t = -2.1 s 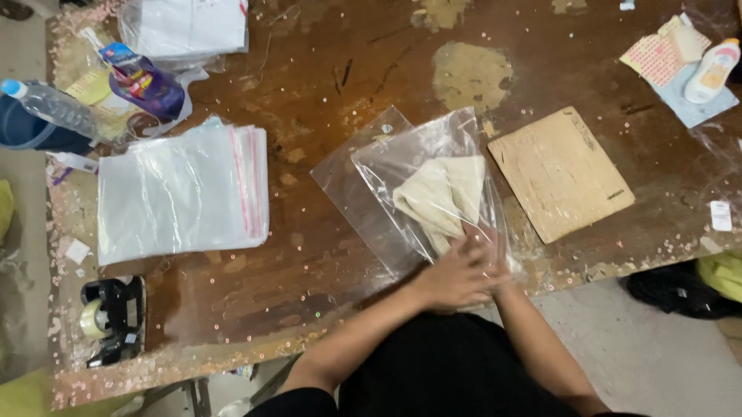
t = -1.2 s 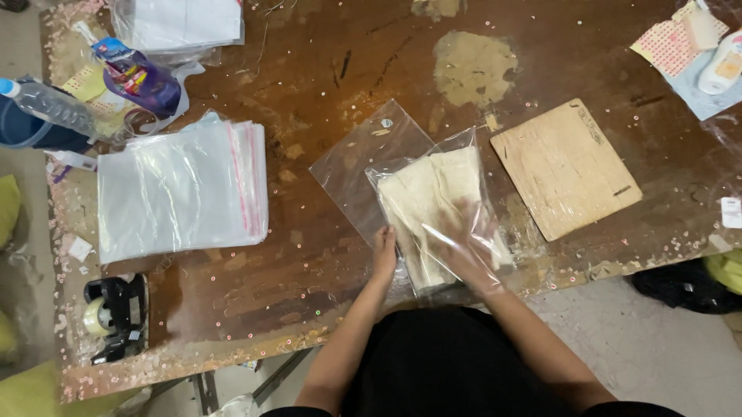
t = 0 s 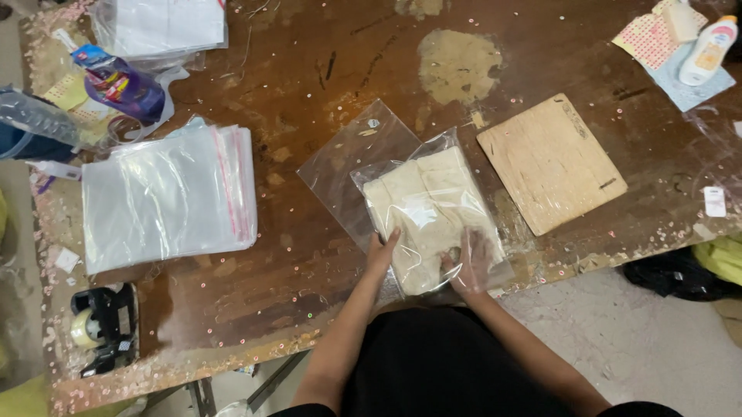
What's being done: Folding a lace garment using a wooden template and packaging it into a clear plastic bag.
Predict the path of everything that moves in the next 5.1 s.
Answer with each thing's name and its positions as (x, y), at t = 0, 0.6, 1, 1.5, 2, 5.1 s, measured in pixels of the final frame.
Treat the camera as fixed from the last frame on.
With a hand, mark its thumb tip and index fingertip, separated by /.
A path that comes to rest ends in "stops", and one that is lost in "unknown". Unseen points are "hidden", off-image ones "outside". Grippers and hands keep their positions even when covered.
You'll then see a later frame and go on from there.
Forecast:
folded cream lace garment: (432, 218) (418, 202) (413, 191) (420, 197) (419, 195) (420, 191)
clear plastic packaging bag: (432, 215) (420, 210) (415, 195) (421, 201) (419, 195) (423, 200)
left hand: (403, 225)/(389, 233) (408, 204)/(396, 196) (457, 239)/(454, 214) (456, 261)/(456, 224) (453, 249)/(457, 227) (373, 281)/(388, 271)
right hand: (440, 254)/(463, 228) (434, 243)/(431, 224) (458, 234)/(450, 246) (448, 246)/(447, 253) (442, 249)/(433, 228) (478, 296)/(479, 254)

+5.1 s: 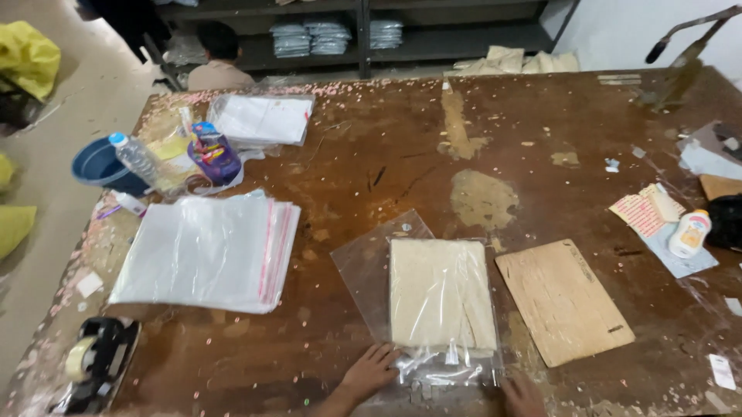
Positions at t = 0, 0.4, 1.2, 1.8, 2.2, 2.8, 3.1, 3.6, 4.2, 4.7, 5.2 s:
folded cream lace garment: (441, 294) (441, 293) (417, 291) (424, 287) (417, 285) (413, 253) (413, 251) (415, 275) (498, 54) hidden hidden
clear plastic packaging bag: (442, 303) (441, 301) (417, 294) (424, 288) (417, 285) (413, 253) (413, 250) (415, 275) (498, 54) hidden hidden
flat clear plastic sheet: (392, 284) (392, 284) (392, 284) (392, 284) (392, 284) (392, 284) (392, 284) (392, 284) (399, 285) (375, 277) hidden
left hand: (379, 376)/(397, 368) (379, 369)/(395, 361) (369, 325)/(367, 329) (412, 326)/(414, 314) (431, 312)/(427, 293) (422, 277)/(420, 257) (419, 272)/(418, 254) (378, 304)/(373, 288) (380, 316)/(374, 295) (401, 331)/(400, 311) outside
right hand: outside/(487, 373) (499, 387)/(489, 370) (470, 331)/(474, 339) (440, 350)/(458, 321) (420, 331)/(417, 346) (426, 281)/(428, 261) (422, 276)/(427, 258) (399, 343)/(377, 324) (425, 273)/(423, 254) (473, 366)/(478, 342) outside

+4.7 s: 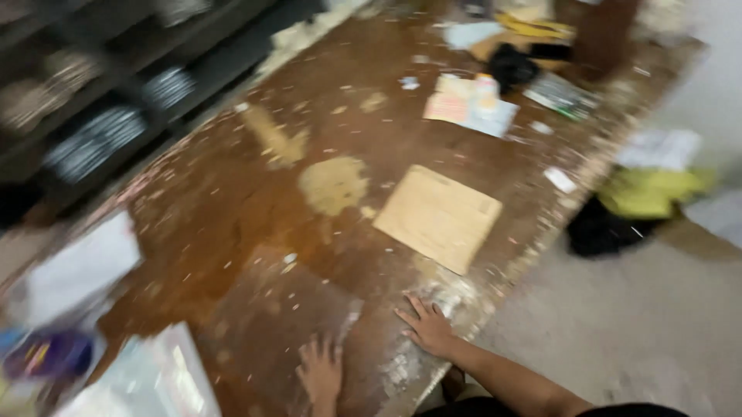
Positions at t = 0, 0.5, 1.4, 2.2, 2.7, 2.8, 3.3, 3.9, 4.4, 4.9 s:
left hand: (338, 348)/(327, 332) (470, 385)/(476, 362) outside outside outside outside outside outside outside outside
right hand: (401, 330)/(393, 307) outside outside outside outside outside unknown

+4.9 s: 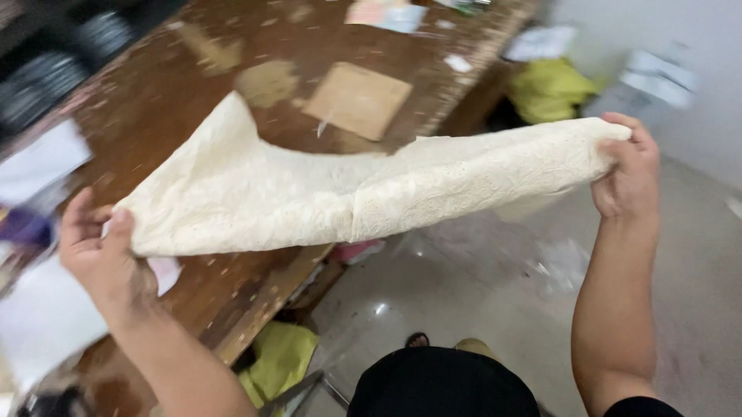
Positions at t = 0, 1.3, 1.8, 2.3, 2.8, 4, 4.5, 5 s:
cream long-sleeved lace garment: (359, 191) outside (236, 146) (232, 148) (248, 161) (266, 178) stops
left hand: (128, 213)/(85, 194) outside (170, 262)/(168, 262) (155, 261)/(161, 261) (162, 260)/(161, 263) (244, 205)/(230, 193) (243, 204)/(235, 197) (271, 185)/(260, 176)
right hand: (599, 148)/(605, 120) outside (349, 117)/(354, 107) (350, 103)/(354, 107) (355, 126)/(363, 126) (259, 81)/(256, 78) unknown

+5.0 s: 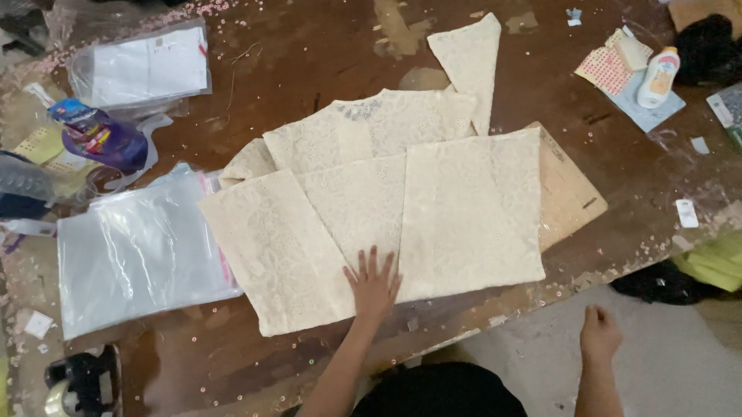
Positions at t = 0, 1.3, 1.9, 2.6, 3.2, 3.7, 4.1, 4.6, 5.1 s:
wooden template board: (560, 189) (502, 164) (369, 138) (376, 118) stops
cream long-sleeved lace garment: (380, 214) (380, 214) (380, 214) (376, 220) (396, 209) (393, 208) (392, 199) (426, 203) (421, 207)
left hand: (401, 274)/(390, 250) (361, 230)/(358, 224) (324, 174)/(316, 161) (266, 325)/(254, 323) (358, 308)/(356, 292) (331, 288)/(315, 280) (341, 294)/(322, 261) (421, 300)/(409, 277) (363, 319)/(357, 287)
right hand: (592, 309)/(593, 308) (522, 184)/(532, 190) (373, 173)/(377, 153) (252, 243)/(261, 222) (379, 193)/(391, 179) (300, 178)/(311, 157) (284, 164)/(282, 162) (396, 237)/(401, 223) (402, 279)/(406, 272)

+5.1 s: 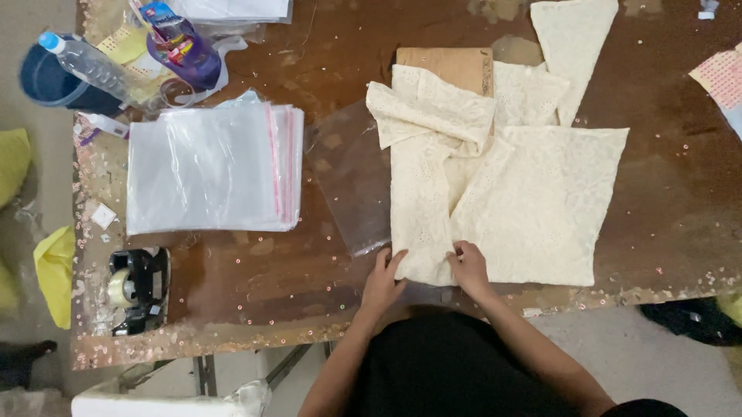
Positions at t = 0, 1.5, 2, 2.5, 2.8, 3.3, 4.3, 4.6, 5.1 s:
cream long-sleeved lace garment: (481, 185) (486, 177) (491, 184) (488, 182) (486, 183) (450, 170) (452, 161) (447, 169) (441, 173)
left hand: (403, 281)/(405, 250) (451, 208)/(450, 188) (444, 238)/(436, 219) (442, 214)/(448, 209) (567, 246)/(588, 249) (426, 252)/(430, 243) (470, 220)/(452, 233) (440, 248)/(427, 261) (413, 246)/(414, 241)
right hand: (449, 252)/(453, 246) (620, 186)/(637, 201) (472, 253)/(477, 250) (577, 199)/(581, 187) (597, 161)/(626, 154) (414, 141)/(418, 109) (543, 118)/(539, 117) (449, 106)/(453, 97) (424, 261)/(430, 237)

